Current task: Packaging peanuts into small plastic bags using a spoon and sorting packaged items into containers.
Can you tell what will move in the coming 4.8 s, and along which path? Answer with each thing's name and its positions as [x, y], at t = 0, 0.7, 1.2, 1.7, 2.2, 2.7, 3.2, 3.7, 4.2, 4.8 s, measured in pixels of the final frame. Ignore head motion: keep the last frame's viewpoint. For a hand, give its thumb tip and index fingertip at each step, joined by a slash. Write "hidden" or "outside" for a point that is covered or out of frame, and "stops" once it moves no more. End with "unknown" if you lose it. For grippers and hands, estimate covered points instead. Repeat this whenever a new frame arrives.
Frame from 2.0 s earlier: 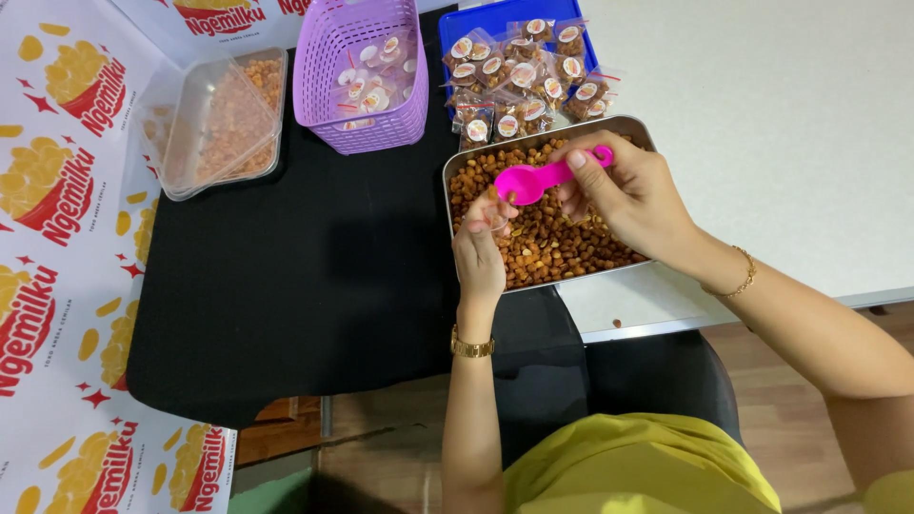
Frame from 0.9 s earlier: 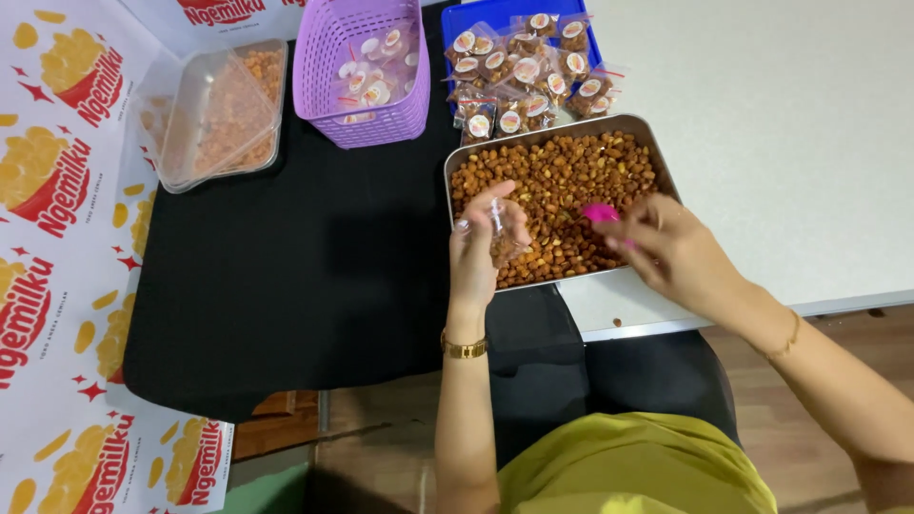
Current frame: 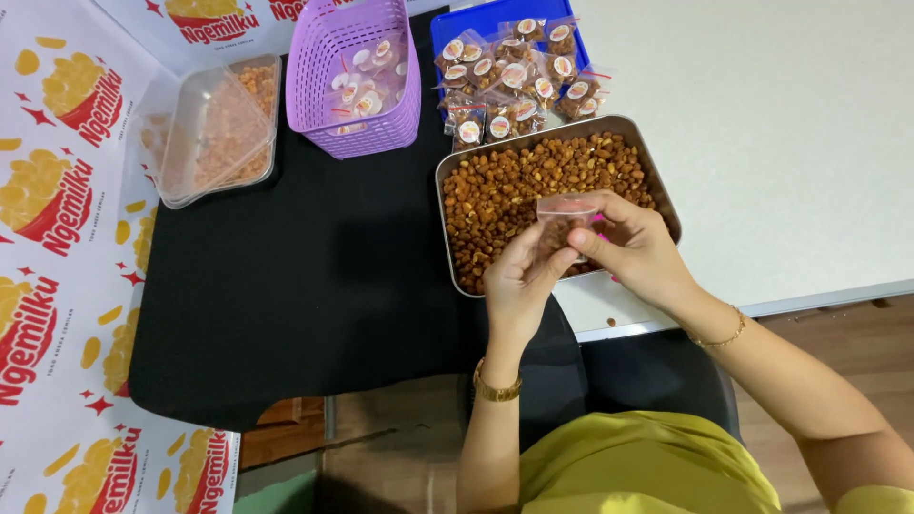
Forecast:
small zip bag of peanuts: [566, 226] [565, 259] [572, 272] [573, 272] [567, 274] [582, 296] [586, 331] [570, 318] [520, 203] [524, 63]
left hand: [575, 252]/[552, 212] [547, 248]/[548, 241] [566, 259]/[566, 254] [564, 265]/[567, 261] [564, 264]/[558, 272] [585, 283]/[572, 297] [558, 319]/[561, 336] [541, 301]/[541, 309] [534, 220]/[523, 192] [389, 55]/[368, 57]
right hand: [557, 235]/[552, 204] [573, 252]/[575, 242] [580, 257]/[579, 256] [581, 267]/[579, 263] [578, 270]/[576, 269] [587, 291]/[590, 293] [603, 331]/[606, 324] [592, 298]/[588, 298] [534, 196]/[526, 195] [527, 71]/[525, 66]

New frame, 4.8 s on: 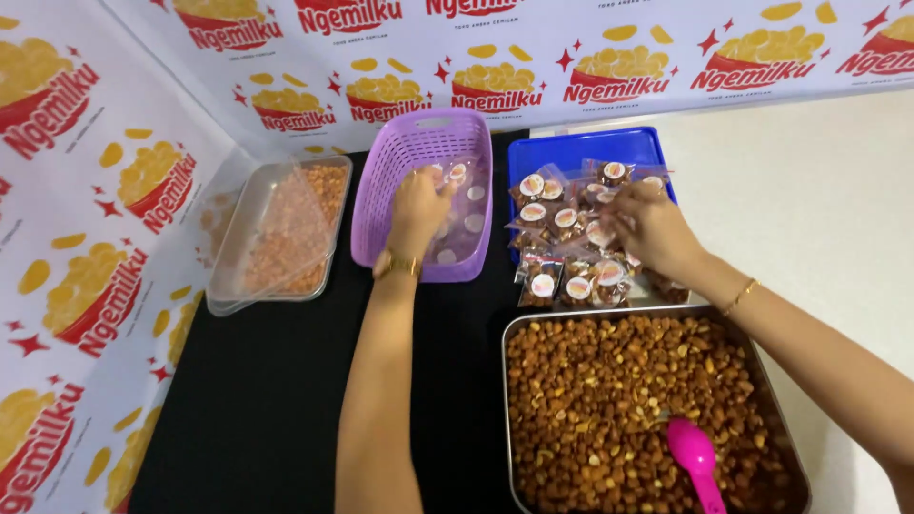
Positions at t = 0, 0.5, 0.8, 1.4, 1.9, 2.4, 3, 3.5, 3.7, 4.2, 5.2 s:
pink plastic spoon: [697, 460] [697, 460] [697, 460] [697, 460] [697, 460] [686, 443] [654, 323] [646, 316] [649, 319] [625, 383] [616, 422]
small zip bag of peanuts: hidden hidden hidden [616, 371] [613, 426] [565, 402] [560, 400] [563, 402] stops
left hand: [462, 183]/[440, 180] [466, 180]/[449, 177] [458, 183]/[444, 180] [594, 382]/[607, 352] [642, 450]/[612, 396] [601, 422]/[554, 367] [587, 420]/[547, 369] [591, 422]/[551, 372] [593, 423]/[552, 372] [597, 429]/[559, 379] [587, 424]/[544, 373]
right hand: [607, 223]/[607, 217] [708, 345]/[695, 311] [798, 465]/[814, 378] [676, 434]/[668, 404] [636, 433]/[637, 418] [702, 471]/[683, 451] [671, 315]/[660, 308] [676, 302]/[660, 301] [692, 299]/[673, 302] [660, 341]/[641, 354] [634, 405]/[630, 395]

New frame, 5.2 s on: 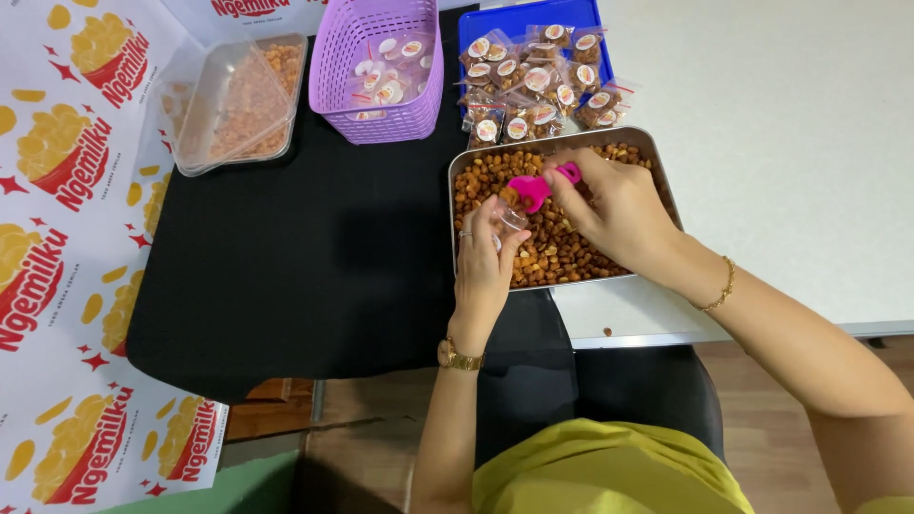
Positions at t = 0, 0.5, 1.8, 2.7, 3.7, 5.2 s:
pink plastic spoon: [540, 186] [541, 189] [570, 216] [558, 218] [542, 188] [532, 235]
small zip bag of peanuts: [507, 223] [504, 223] [492, 213] [498, 217] [507, 224] [484, 214]
left hand: [527, 230]/[492, 197] [525, 229]/[489, 196] [506, 225]/[484, 195] [516, 226]/[494, 199] [529, 236]/[504, 205] [492, 225]/[473, 199]
right hand: [556, 176]/[554, 173] [561, 175]/[555, 171] [587, 184]/[582, 203] [590, 187]/[577, 198] [563, 159]/[560, 171] [558, 209]/[547, 220]

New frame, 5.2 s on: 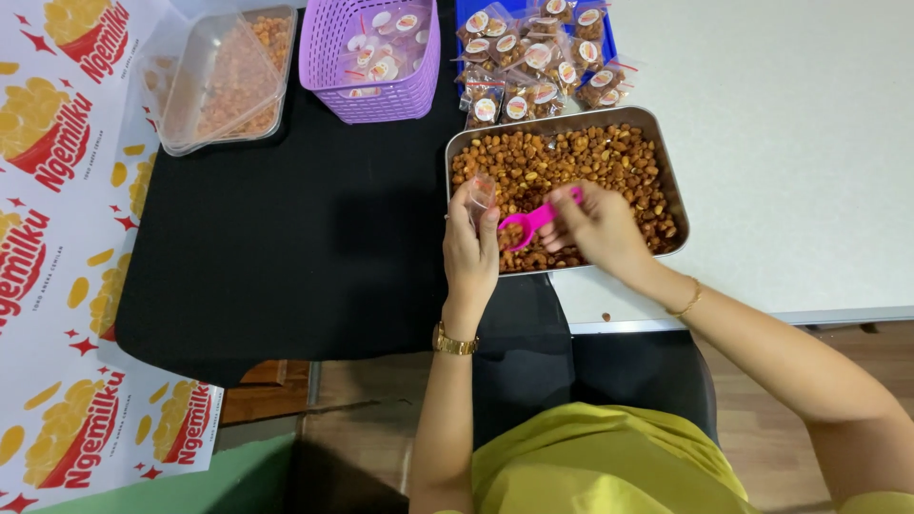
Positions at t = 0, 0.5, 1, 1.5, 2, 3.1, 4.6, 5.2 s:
pink plastic spoon: [533, 220] [578, 169] [552, 167] [553, 167] [547, 167] [593, 183] [612, 225] [611, 225]
small zip bag of peanuts: [483, 198] [501, 203] [505, 205] [505, 207] [504, 205] [491, 218] [522, 216] [522, 215]
left hand: [492, 210]/[472, 183] [517, 214]/[493, 178] [524, 220]/[498, 181] [523, 220]/[498, 183] [522, 219]/[496, 183] [488, 219]/[495, 197] [526, 222]/[530, 212] [523, 228]/[526, 212]
right hand: [559, 193]/[547, 204] [624, 125]/[601, 142] [581, 135]/[571, 152] [580, 134]/[570, 146] [574, 139]/[564, 148] [626, 171]/[613, 167] [632, 246]/[627, 233] [629, 248]/[625, 236]

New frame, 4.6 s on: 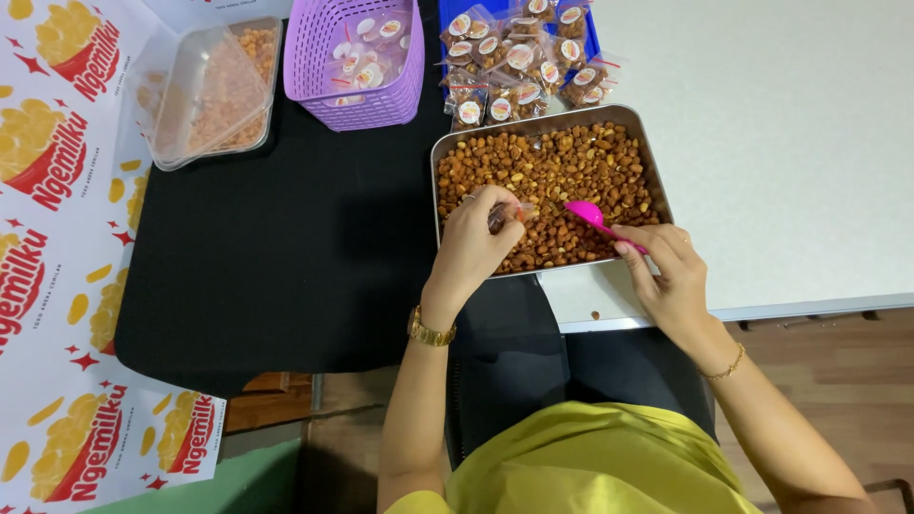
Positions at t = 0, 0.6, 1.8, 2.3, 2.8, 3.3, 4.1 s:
small zip bag of peanuts: [507, 216] [507, 215] [504, 216] [499, 215] [558, 242] [573, 257] [577, 268]
left hand: [510, 222]/[514, 211] [509, 228]/[511, 212] [514, 218]/[514, 222] [514, 201]/[519, 202] [557, 226]/[548, 199] [571, 282]/[561, 256] [578, 294]/[562, 256]
right hand: [617, 242]/[611, 229] [615, 244]/[609, 232] [609, 252]/[605, 237] [609, 264]/[606, 248] [547, 267]/[552, 220] [577, 267]/[577, 250] [573, 272]/[577, 244]

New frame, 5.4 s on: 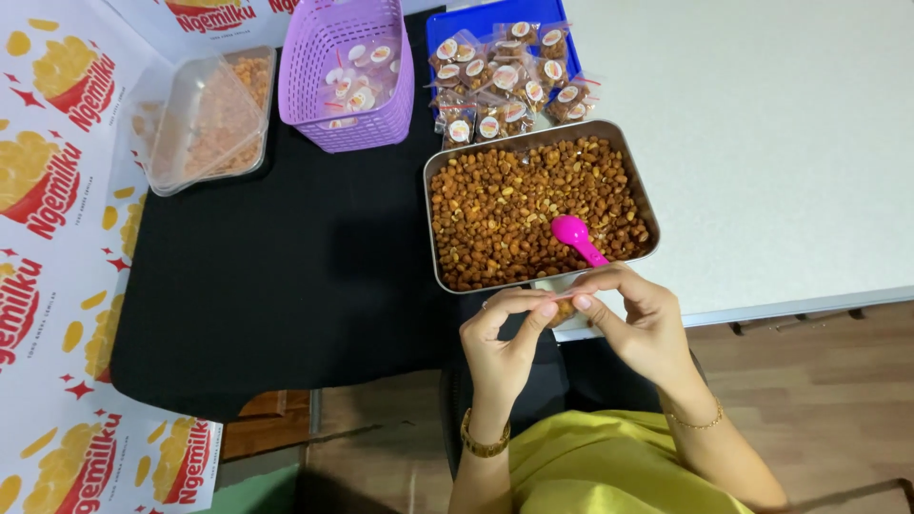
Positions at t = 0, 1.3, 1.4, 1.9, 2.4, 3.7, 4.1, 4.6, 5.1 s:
small zip bag of peanuts: [564, 306] [559, 311] [557, 315] [561, 338] [573, 356] [534, 55] stops
empty zip bag with round sticker: hidden hidden hidden hidden hidden hidden [358, 88] [519, 185] [536, 201]
left hand: [557, 301]/[552, 301] [564, 309]/[556, 317] [564, 311]/[552, 323] [552, 333]/[549, 343] [558, 346]/[554, 365] [369, 70]/[375, 79] [343, 58]/[350, 69] [513, 210]/[510, 197] [555, 221]/[522, 163]
right hand: [573, 300]/[571, 292] [562, 313]/[564, 313] [559, 320]/[566, 317] [563, 335]/[565, 340] [591, 358]/[593, 358] [581, 96]/[577, 74] [609, 120]/[598, 110] [530, 187]/[521, 174] [535, 211]/[537, 171]

